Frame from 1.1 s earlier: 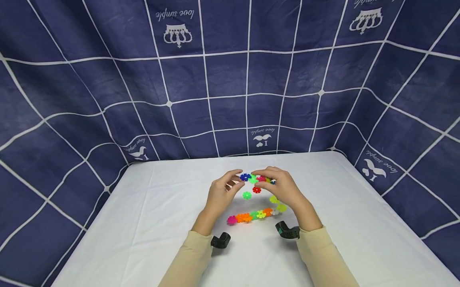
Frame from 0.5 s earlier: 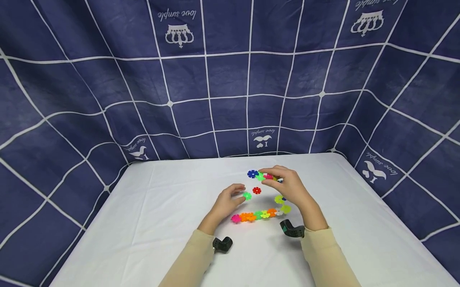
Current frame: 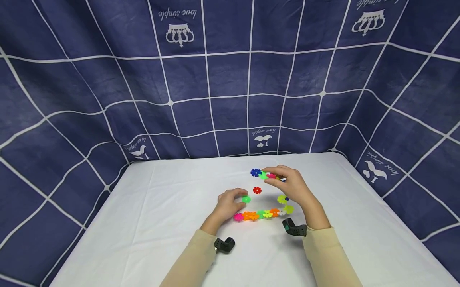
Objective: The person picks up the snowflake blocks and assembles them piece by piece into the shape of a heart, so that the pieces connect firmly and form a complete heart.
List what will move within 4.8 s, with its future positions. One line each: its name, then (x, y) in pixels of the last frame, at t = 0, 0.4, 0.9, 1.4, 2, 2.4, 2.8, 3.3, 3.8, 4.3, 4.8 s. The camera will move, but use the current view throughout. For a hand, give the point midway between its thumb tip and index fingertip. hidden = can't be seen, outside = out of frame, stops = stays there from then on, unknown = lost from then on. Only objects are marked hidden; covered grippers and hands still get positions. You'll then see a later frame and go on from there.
green snowflake block: (246, 199) (244, 202) (242, 196) (236, 180) (237, 176) (236, 176) (237, 177) (238, 177) (238, 178) (238, 176) (247, 173)
left hand: (245, 200) (244, 204) (242, 198) (233, 180) (238, 175) (238, 175) (239, 176) (240, 176) stops
right hand: (262, 178) (261, 178) (259, 180) (257, 181) (253, 182) (252, 183) (252, 182) (253, 182) (253, 183) (251, 183) (258, 179)

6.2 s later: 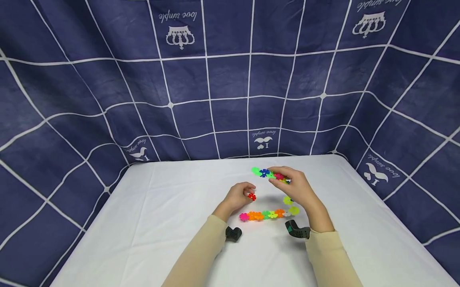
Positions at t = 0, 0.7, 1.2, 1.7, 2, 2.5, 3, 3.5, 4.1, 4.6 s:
multicolored snowflake block chain: (287, 201) (284, 202) (284, 204) (281, 203) (281, 204) (280, 204) (279, 203) (280, 204) (273, 192) (266, 190)
green snowflake block: (257, 171) (253, 174) (253, 178) (250, 182) (249, 182) (249, 184) (249, 185) (250, 184) (236, 180) (226, 187)
red snowflake block: (252, 197) (238, 196) (237, 185) (237, 180) (238, 180) (240, 183) (241, 185) (241, 183) (229, 181) (219, 189)
left hand: (252, 197) (236, 199) (236, 184) (239, 180) (240, 181) (242, 186) (243, 188) (243, 187) (230, 183) (220, 191)
right hand: (267, 176) (264, 179) (261, 183) (249, 184) (249, 184) (249, 186) (248, 187) (250, 184) (277, 182) (272, 195)

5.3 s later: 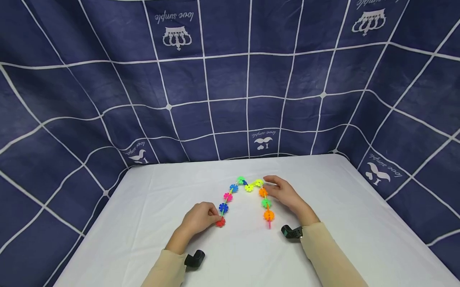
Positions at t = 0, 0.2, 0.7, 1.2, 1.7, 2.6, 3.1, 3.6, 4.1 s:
green snowflake block: (222, 214) (225, 219) (226, 219) (230, 220) (230, 221) (237, 221) stops
red snowflake block: (221, 222) (223, 226) (225, 227) (230, 229) (231, 228) (242, 227) stops
left hand: (216, 222) (217, 223) (223, 224) (227, 229) (230, 232) (240, 231) stops
right hand: (263, 185) (271, 188) (273, 213) (260, 220) (255, 219) (250, 222) (247, 220) stops

